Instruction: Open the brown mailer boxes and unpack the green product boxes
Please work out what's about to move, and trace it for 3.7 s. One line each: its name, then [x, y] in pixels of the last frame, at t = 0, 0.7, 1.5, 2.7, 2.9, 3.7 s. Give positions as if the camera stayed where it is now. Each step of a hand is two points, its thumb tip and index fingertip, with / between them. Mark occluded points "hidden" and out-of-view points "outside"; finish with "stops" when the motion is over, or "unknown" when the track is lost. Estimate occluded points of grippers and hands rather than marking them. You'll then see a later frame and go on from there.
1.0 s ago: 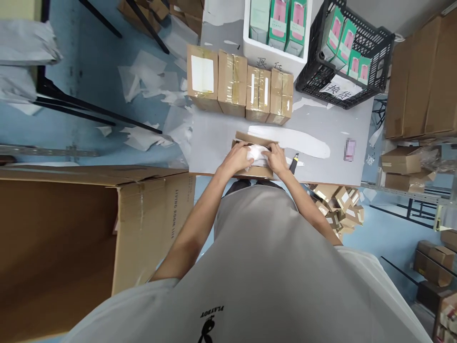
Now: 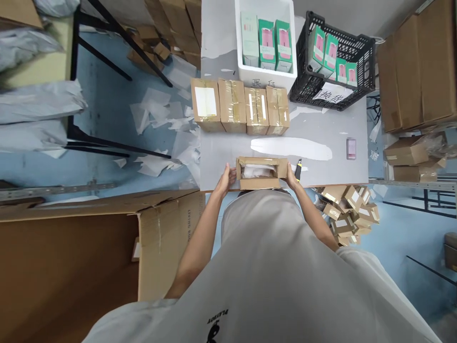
white foam wrapping: [258, 171] [310, 191] [368, 242] hidden hidden hidden
open brown mailer box: [261, 172] [325, 196] [381, 245] hidden hidden hidden
brown mailer box with large white label: [206, 103] [206, 103] [206, 103] [206, 103] [205, 104] [196, 107]
left hand: [230, 160]/[239, 168] [309, 173]/[301, 180] [360, 242]/[358, 243] [244, 162]/[240, 156] [223, 119]/[197, 106] [210, 118]/[174, 106]
right hand: [287, 159]/[277, 163] [340, 206]/[327, 199] unknown

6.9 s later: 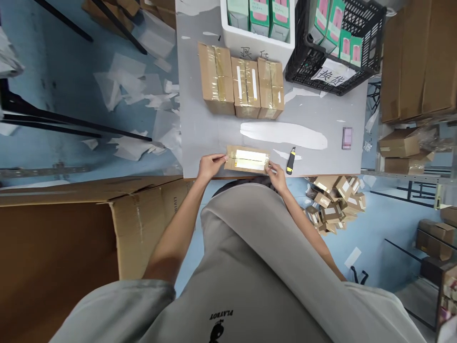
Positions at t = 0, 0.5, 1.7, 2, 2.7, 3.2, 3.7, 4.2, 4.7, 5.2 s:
brown mailer box with large white label: [248, 159] [249, 160] [247, 160] [247, 162] [246, 161] [244, 159] [243, 157] [245, 161] [259, 162] [249, 160]
left hand: [228, 157]/[226, 157] [226, 158]/[226, 158] [229, 176]/[229, 173] [224, 163]/[226, 163] [233, 171]/[229, 164] [223, 162]/[225, 166] [226, 169]/[224, 167] [224, 162]/[224, 163] [234, 159]/[234, 162] [235, 160]/[233, 160]
right hand: [263, 165]/[264, 162] [268, 168]/[266, 165] [261, 172]/[263, 173] [267, 159]/[267, 165] [261, 171]/[262, 168] [263, 162]/[261, 163] [260, 168]/[261, 167] [263, 159]/[263, 163] [283, 158]/[281, 160] [261, 157]/[260, 163]

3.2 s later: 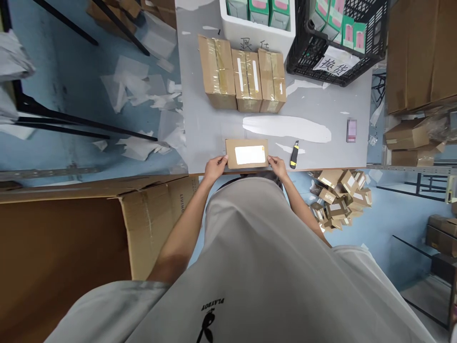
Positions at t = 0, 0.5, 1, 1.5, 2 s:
brown mailer box with large white label: [247, 153] [247, 151] [248, 155] [262, 155] [252, 153]
left hand: [227, 156]/[229, 160] [230, 163]/[228, 161] [228, 156]/[228, 157] [238, 153]/[237, 157] [239, 154]/[237, 153]
right hand: [266, 155]/[264, 157] [264, 162]/[264, 161] [266, 153]/[266, 157] [287, 151]/[284, 153] [264, 150]/[263, 156]

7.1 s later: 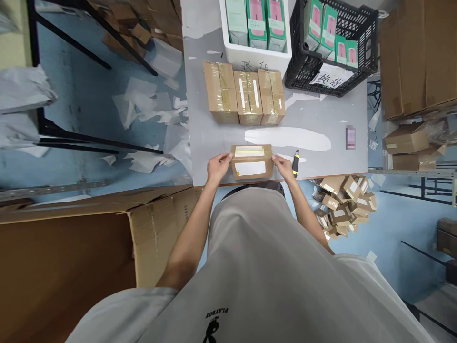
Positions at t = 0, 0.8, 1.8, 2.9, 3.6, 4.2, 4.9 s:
taped brown mailer box: [221, 91] [221, 91] [248, 93] [251, 102] stops
taped brown mailer box with white strips: [248, 95] [248, 95] [273, 97] stops
taped brown mailer box: [272, 95] [272, 95] [296, 96] stops
black and yellow utility knife: [296, 163] [296, 163] [296, 163] [297, 169] [251, 160] [248, 158] [256, 158]
right hand: [270, 154]/[269, 162] [278, 121]/[283, 122] unknown

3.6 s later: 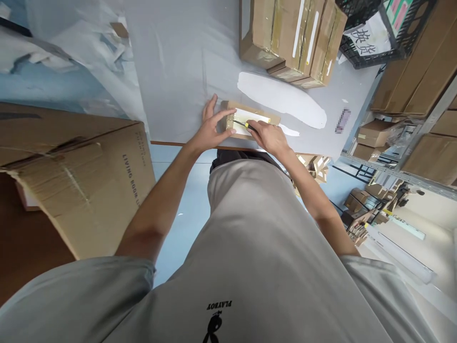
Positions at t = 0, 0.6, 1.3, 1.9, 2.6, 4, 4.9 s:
brown mailer box with large white label: [246, 122] [247, 122] [248, 122] [247, 124] [241, 123] [274, 130] [277, 129]
black and yellow utility knife: [247, 126] [243, 122] [253, 124] [278, 132] [278, 131] [299, 134] [267, 138]
left hand: [233, 120]/[229, 113] [235, 125]/[231, 112] [239, 127]/[231, 110] [233, 124]/[217, 108] [212, 107]/[205, 107] [253, 116]/[251, 114] [262, 125]/[259, 119]
right hand: [245, 128]/[246, 125] [239, 123]/[244, 122] [253, 130]/[253, 128] [285, 134]/[275, 133] [278, 132]/[272, 131] [288, 134]/[287, 135] [267, 144]/[265, 135]

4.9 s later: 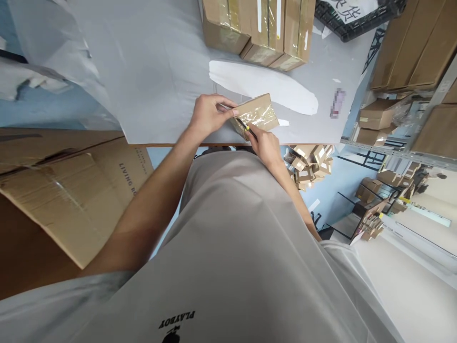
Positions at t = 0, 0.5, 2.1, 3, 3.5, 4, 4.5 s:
black and yellow utility knife: [246, 128] [245, 132] hidden [271, 127] [272, 127] [270, 125] [268, 121]
left hand: [239, 113]/[236, 108] [240, 112]/[236, 109] [259, 116]/[259, 109] [272, 127]/[271, 116] [271, 126]/[271, 116] [268, 127]/[269, 118] [266, 124]/[265, 118]

